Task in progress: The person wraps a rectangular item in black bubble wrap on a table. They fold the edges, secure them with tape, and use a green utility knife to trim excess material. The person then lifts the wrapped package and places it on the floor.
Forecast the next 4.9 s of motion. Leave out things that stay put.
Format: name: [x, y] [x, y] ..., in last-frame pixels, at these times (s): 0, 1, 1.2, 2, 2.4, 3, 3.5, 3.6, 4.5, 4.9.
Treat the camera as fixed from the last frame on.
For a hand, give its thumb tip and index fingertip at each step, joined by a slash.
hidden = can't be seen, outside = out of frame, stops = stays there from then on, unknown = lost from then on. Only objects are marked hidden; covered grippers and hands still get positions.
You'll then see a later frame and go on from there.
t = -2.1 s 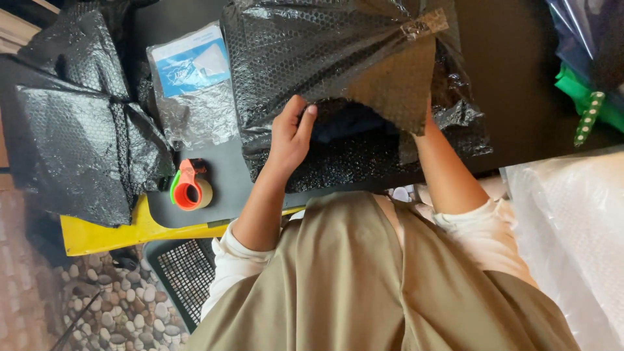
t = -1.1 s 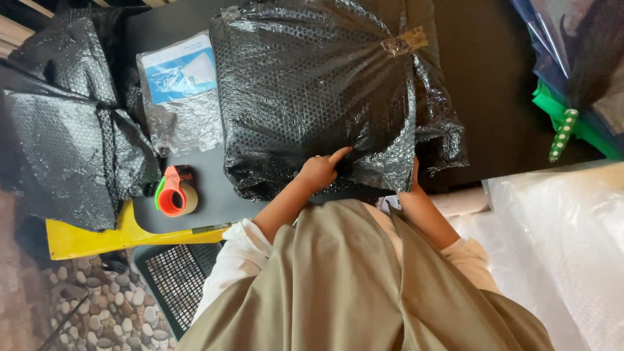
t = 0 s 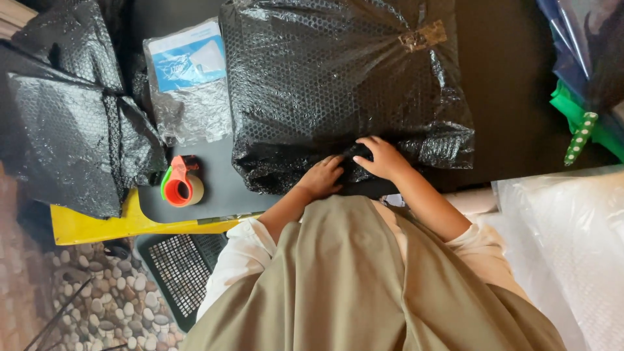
black bubble-wrapped package: [339, 86] [339, 75] [340, 76] [339, 70] [341, 63] [337, 65] [314, 96] [312, 101] [318, 116] [318, 110]
clear tape strip: hidden hidden hidden hidden hidden hidden [220, 220] [224, 219] [226, 229] [228, 256]
left hand: [341, 187]/[341, 171] [331, 126]/[332, 126] [332, 121]/[331, 122] [338, 114]/[331, 113] [336, 118]/[330, 113] [197, 179]/[196, 177] [218, 229]/[207, 216] [223, 221]/[220, 210] [228, 235]/[226, 239] [221, 266]/[223, 266]
right hand: [355, 159]/[355, 140] [381, 147]/[379, 140] [377, 133]/[379, 130] [346, 146]/[341, 135] [341, 149]/[343, 117] [334, 144]/[327, 109] [323, 147]/[323, 106] [322, 146]/[323, 107] [328, 143]/[326, 105] [331, 145]/[321, 107]

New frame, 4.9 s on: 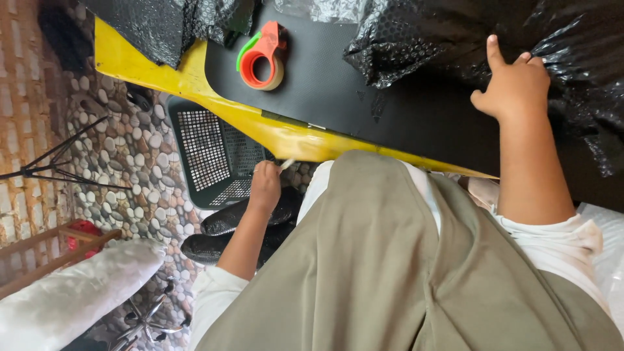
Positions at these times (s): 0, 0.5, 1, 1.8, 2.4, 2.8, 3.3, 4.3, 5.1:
black bubble-wrapped package: [487, 39] [541, 33] [564, 3] [557, 0] outside [548, 2] [546, 0] [571, 2] [551, 14]
clear tape strip: [287, 164] [392, 145] [516, 63] [515, 54] [519, 52] [517, 50] [514, 56] [531, 50] [513, 82]
left hand: [275, 170]/[278, 171] [382, 139]/[381, 140] [494, 73]/[507, 50] [507, 45]/[503, 38] [506, 38]/[501, 33] [509, 37]/[501, 32] [507, 36]/[502, 30] [453, 57]/[450, 32] [350, 81]/[364, 66]
right hand: [474, 93]/[492, 37] [540, 85]/[577, 26] [537, 74]/[575, 26] [523, 59]/[529, 52] [529, 62]/[527, 66] [522, 62]/[540, 47] [495, 77]/[502, 80] [473, 83]/[510, 39] [397, 94]/[398, 82]

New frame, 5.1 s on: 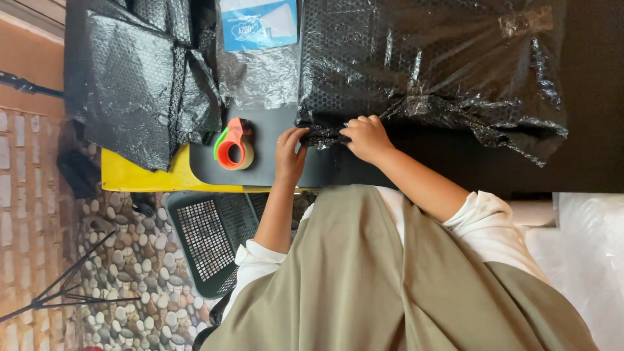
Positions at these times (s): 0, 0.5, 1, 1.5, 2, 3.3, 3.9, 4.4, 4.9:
black bubble-wrapped package: [429, 60] [421, 65] [426, 63] [425, 56] [426, 59] [391, 102] [399, 102] [420, 80] [422, 61]
clear tape strip: hidden hidden hidden hidden hidden [275, 215] [265, 203] [338, 125] [339, 107]
left hand: [303, 143]/[309, 129] [335, 143]/[333, 133] [337, 142]/[327, 136] [332, 122]/[332, 112] [330, 121]/[332, 110] [286, 214]/[281, 219] [262, 202]/[262, 204] [326, 112]/[325, 110] [331, 98]/[325, 99]
right hand: [346, 143]/[343, 134] [345, 160]/[351, 158] [337, 127]/[343, 125] [334, 109]/[349, 94] [345, 145]/[339, 108] [345, 144]/[339, 103] [353, 133]/[337, 106] [338, 103]/[338, 99] [339, 136]/[335, 114]

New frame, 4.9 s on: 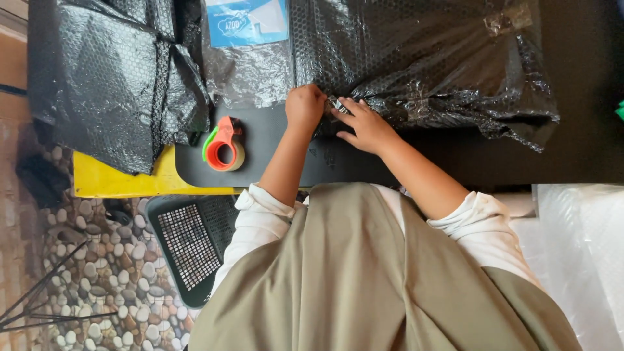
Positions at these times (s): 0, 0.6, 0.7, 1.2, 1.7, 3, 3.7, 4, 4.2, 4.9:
black bubble-wrapped package: [417, 59] [423, 57] [424, 59] [422, 57] [417, 55] [425, 50] [408, 60] [415, 59] [394, 80] [424, 89]
clear tape strip: [336, 104] [336, 108] [337, 107] [328, 101] [319, 94] stops
left hand: [326, 96]/[320, 97] [323, 96]/[304, 67] [334, 101]/[329, 89] [334, 119]/[332, 92] [479, 138]/[501, 126] [492, 126]/[498, 118] [482, 114]/[481, 109] [481, 112]/[482, 105] [356, 137]/[360, 133] [305, 195]/[300, 182]
right hand: [336, 134]/[332, 111] [351, 151]/[340, 121] [351, 152]/[340, 121] [437, 148]/[434, 136] [528, 134]/[537, 133] [507, 125]/[507, 123] [485, 117]/[508, 114] [485, 113]/[501, 105] [485, 117]/[501, 100] [501, 113]/[509, 93]

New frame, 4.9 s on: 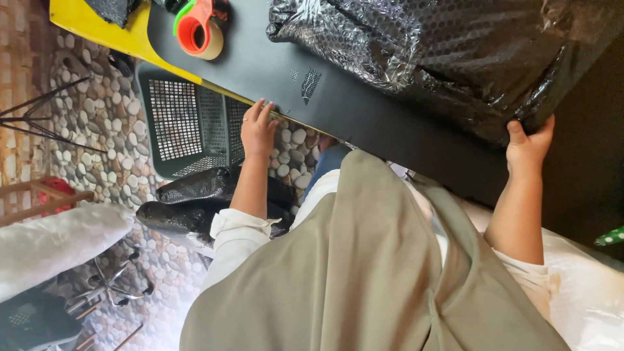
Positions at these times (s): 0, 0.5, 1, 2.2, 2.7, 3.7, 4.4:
black bubble-wrapped package: [449, 54] [450, 53] [448, 53] [449, 4] outside outside outside
clear tape strip: [277, 116] [277, 120] [274, 132] [501, 106] [505, 102] [514, 107] hidden
left hand: [274, 120]/[271, 104] [268, 122]/[268, 132] [267, 138]/[267, 148] [490, 107]/[489, 100] [488, 99]/[484, 90] [503, 116]/[524, 101] [445, 56]/outside
right hand: [512, 121]/[539, 103] [513, 121]/[538, 103] [508, 121]/[536, 100] [496, 114]/[518, 109] [517, 112]/[541, 113] [479, 138]/[500, 120] [511, 150]/[586, 126]

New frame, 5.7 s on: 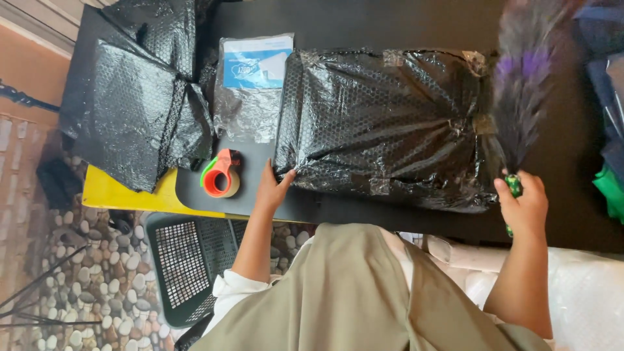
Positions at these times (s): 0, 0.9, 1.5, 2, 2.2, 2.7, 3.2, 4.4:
feather duster with green dotted handle: [520, 105] [330, 152] [337, 165] [371, 147] [405, 134] [401, 168] [405, 167] [453, 177]
left hand: [293, 171]/[269, 159] [313, 184]/[280, 155] [311, 183]/[293, 168] [311, 183]/[278, 150] [309, 179]/[278, 151] [309, 180]/[278, 151] [320, 171]/[288, 139] [330, 166]/[302, 136]
right hand: [500, 182]/[516, 172] [406, 171]/[399, 166] [405, 170]/[398, 163] [435, 174]/[426, 166] [461, 166]/[454, 155] [458, 191]/[449, 181] [459, 196]/[449, 187] [507, 211]/[498, 203]

